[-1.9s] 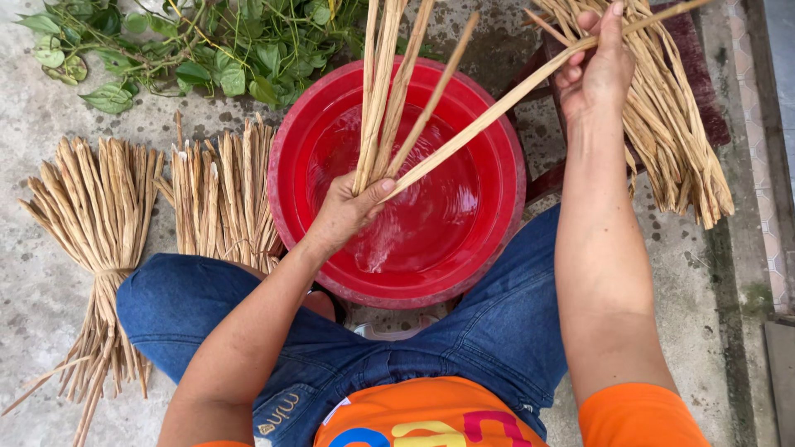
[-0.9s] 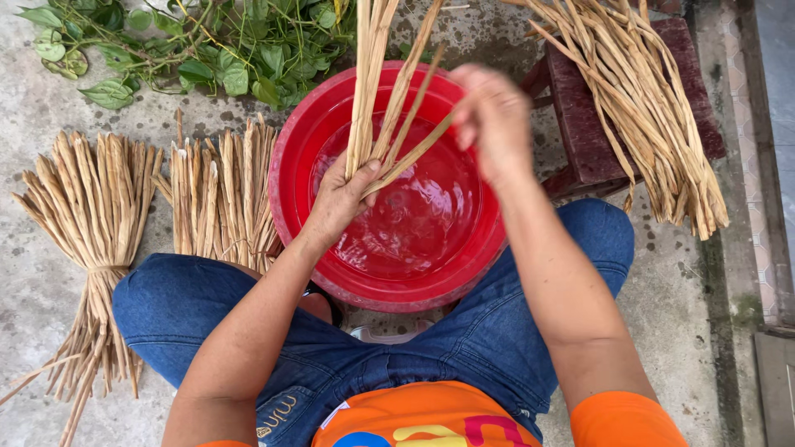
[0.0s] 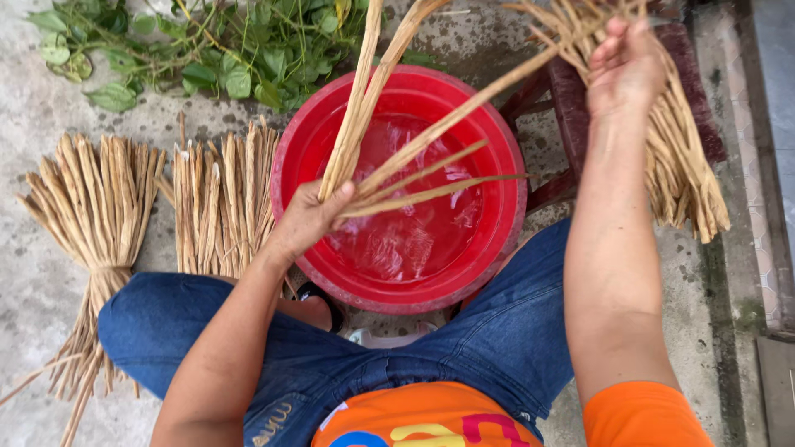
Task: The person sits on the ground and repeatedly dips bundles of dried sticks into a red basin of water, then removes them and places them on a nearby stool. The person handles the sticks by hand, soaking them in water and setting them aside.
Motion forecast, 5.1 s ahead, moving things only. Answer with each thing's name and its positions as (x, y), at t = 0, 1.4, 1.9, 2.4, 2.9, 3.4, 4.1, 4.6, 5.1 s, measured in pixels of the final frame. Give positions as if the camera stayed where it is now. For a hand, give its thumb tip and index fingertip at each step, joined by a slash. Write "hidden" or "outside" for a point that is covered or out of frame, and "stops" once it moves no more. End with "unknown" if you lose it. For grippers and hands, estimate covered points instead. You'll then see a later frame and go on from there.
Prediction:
small bunch of dried tan sticks: (385, 124) (389, 120) (410, 144) (409, 139) (407, 158) (407, 156) (417, 184) (428, 194) (432, 195)
left hand: (354, 184)/(361, 201) (358, 157)/(378, 162) (371, 196)/(382, 191) (372, 174)/(392, 189) (368, 198)/(377, 198) (368, 188)/(381, 194) (365, 218)/(371, 206) (381, 218)/(374, 229) (357, 228)/(363, 226)
right hand: (644, 11)/(625, 4) (400, 154)/(397, 152) (566, 51)/(554, 47) (393, 150)/(386, 147) (502, 74)/(484, 89) (406, 150)/(400, 152) (557, 69)/(551, 64) (422, 122)/(410, 125) (593, 32)/(578, 36)

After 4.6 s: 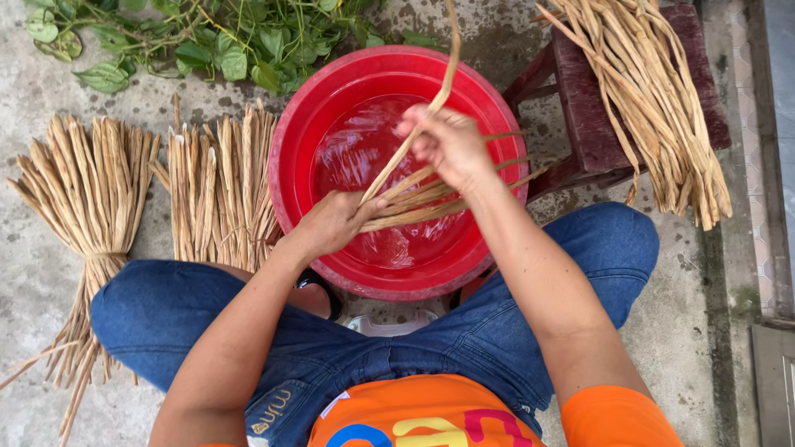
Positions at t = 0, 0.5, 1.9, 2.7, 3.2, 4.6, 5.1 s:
small bunch of dried tan sticks: (429, 180) (433, 181) (450, 150) (404, 166) (369, 154) hidden hidden
left hand: (381, 204)/(373, 215) (357, 214)/(363, 212) (365, 210)/(359, 197) (412, 203)/(399, 220) (363, 129)/(369, 128) (176, 164)/(147, 139) (213, 235)/(189, 230)
right hand: (424, 106)/(411, 108) (600, 13)/(584, 17) (444, 190)/(449, 186) (388, 213)/(385, 213) (441, 207)/(439, 200) (664, 146)/(706, 116) (644, 116)/(663, 92)

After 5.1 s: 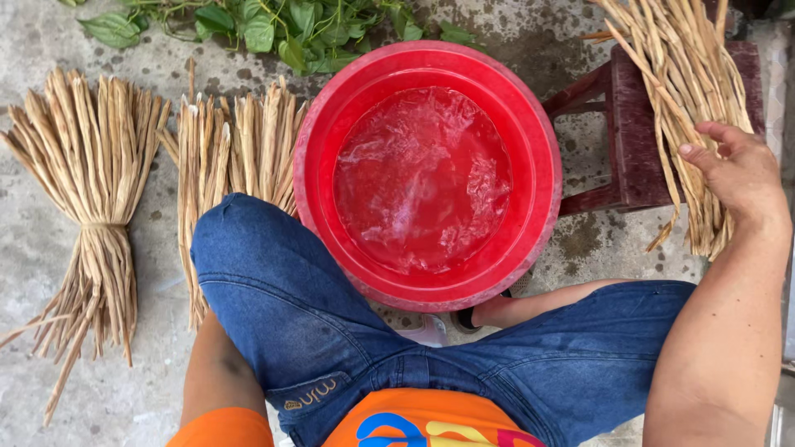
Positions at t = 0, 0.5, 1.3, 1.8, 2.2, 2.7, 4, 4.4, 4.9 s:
small bunch of dried tan sticks: hidden hidden (172, 225) (89, 202) (244, 131) (431, 129) (411, 114) (433, 91) (459, 85)
left hand: (220, 217)/(194, 208) (213, 210)/(209, 210) (207, 225)/(196, 214) (153, 169)/(132, 179) (340, 158)/(338, 151) (394, 177)/(412, 134) (394, 141)/(384, 152) (406, 122)/(416, 129) (402, 126)/(405, 143)
right hand: (681, 150)/(705, 127) (657, 129)/(673, 102) (635, 128)/(643, 104) (631, 130)/(637, 102) (439, 208)/(450, 118) (435, 186)/(441, 183) (391, 137)/(383, 143) (393, 120)/(402, 119) (434, 74)/(418, 83)

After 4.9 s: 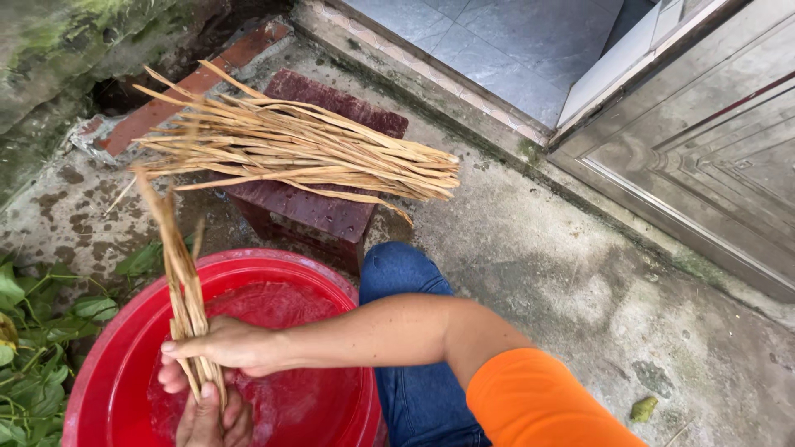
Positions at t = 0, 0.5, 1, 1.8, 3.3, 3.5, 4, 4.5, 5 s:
small bunch of dried tan sticks: (189, 310) (226, 251) (144, 345) (119, 357) (188, 284) (227, 265) (193, 345) (245, 292) (241, 331)
left hand: (198, 391)/(221, 385) (228, 410)/(244, 412) (190, 412)/(198, 405) (183, 427)/(178, 406) (245, 413)/(261, 421) (273, 420)/(290, 421) (234, 378)/(273, 379) (313, 394)/(298, 374) (288, 342)/(282, 334)
right hand: (155, 347)/(157, 362) (213, 170)/(194, 194) (142, 395)/(125, 390) (123, 350)/(105, 368) (158, 287)/(157, 298) (203, 203)/(187, 226) (179, 355)/(161, 348) (201, 220)/(196, 257) (174, 288)/(151, 285)

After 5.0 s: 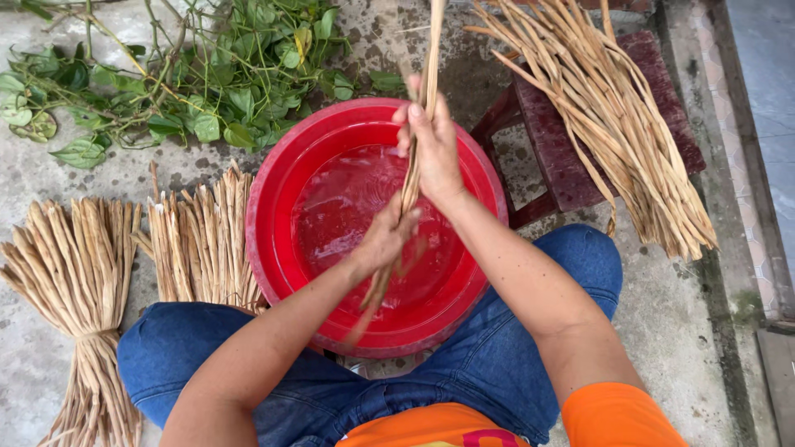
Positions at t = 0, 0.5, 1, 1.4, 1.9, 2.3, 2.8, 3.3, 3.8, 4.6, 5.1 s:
small bunch of dried tan sticks: (412, 174) (437, 148) (451, 164) (447, 173) (381, 173) (442, 163) (393, 142) (411, 125) (379, 129) (380, 144) (461, 137)
left hand: (421, 214)/(420, 206) (405, 209)/(403, 189) (396, 216)/(403, 230) (393, 215)/(401, 212) (388, 182)/(397, 209) (411, 202)/(416, 221) (386, 200)/(387, 189) (376, 192)/(373, 189) (354, 175)/(366, 193) (377, 173)/(389, 189) (417, 214)/(424, 211)
right hand: (422, 104)/(411, 89) (468, 71)/(452, 62) (538, 49)/(506, 68) (556, 42)/(528, 66) (388, 127)/(383, 111) (509, 54)/(471, 77) (400, 96)/(383, 105) (416, 83)/(400, 87) (424, 84)/(414, 59) (492, 71)/(472, 76) (455, 95)/(436, 112)

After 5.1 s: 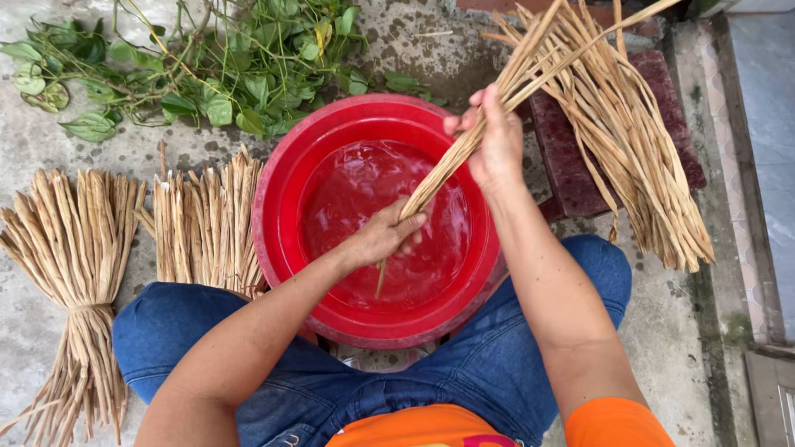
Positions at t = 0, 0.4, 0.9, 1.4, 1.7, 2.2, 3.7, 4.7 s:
small bunch of dried tan sticks: (472, 137) (442, 119) (468, 121) (458, 122) (463, 123) (336, 105) (396, 126) (407, 100)
left hand: (422, 210)/(429, 208) (415, 190)/(420, 191) (423, 218)/(432, 220) (420, 201)/(420, 200) (428, 215)/(434, 197) (362, 110)/(371, 97) (393, 173)/(395, 180) (351, 173)/(362, 180)
right hand: (470, 94)/(450, 109) (431, 116)/(416, 112) (472, 85)/(455, 76) (463, 87)/(449, 69) (479, 76)/(464, 59) (443, 117)/(412, 122) (375, 135)/(363, 128) (416, 81)/(399, 59)

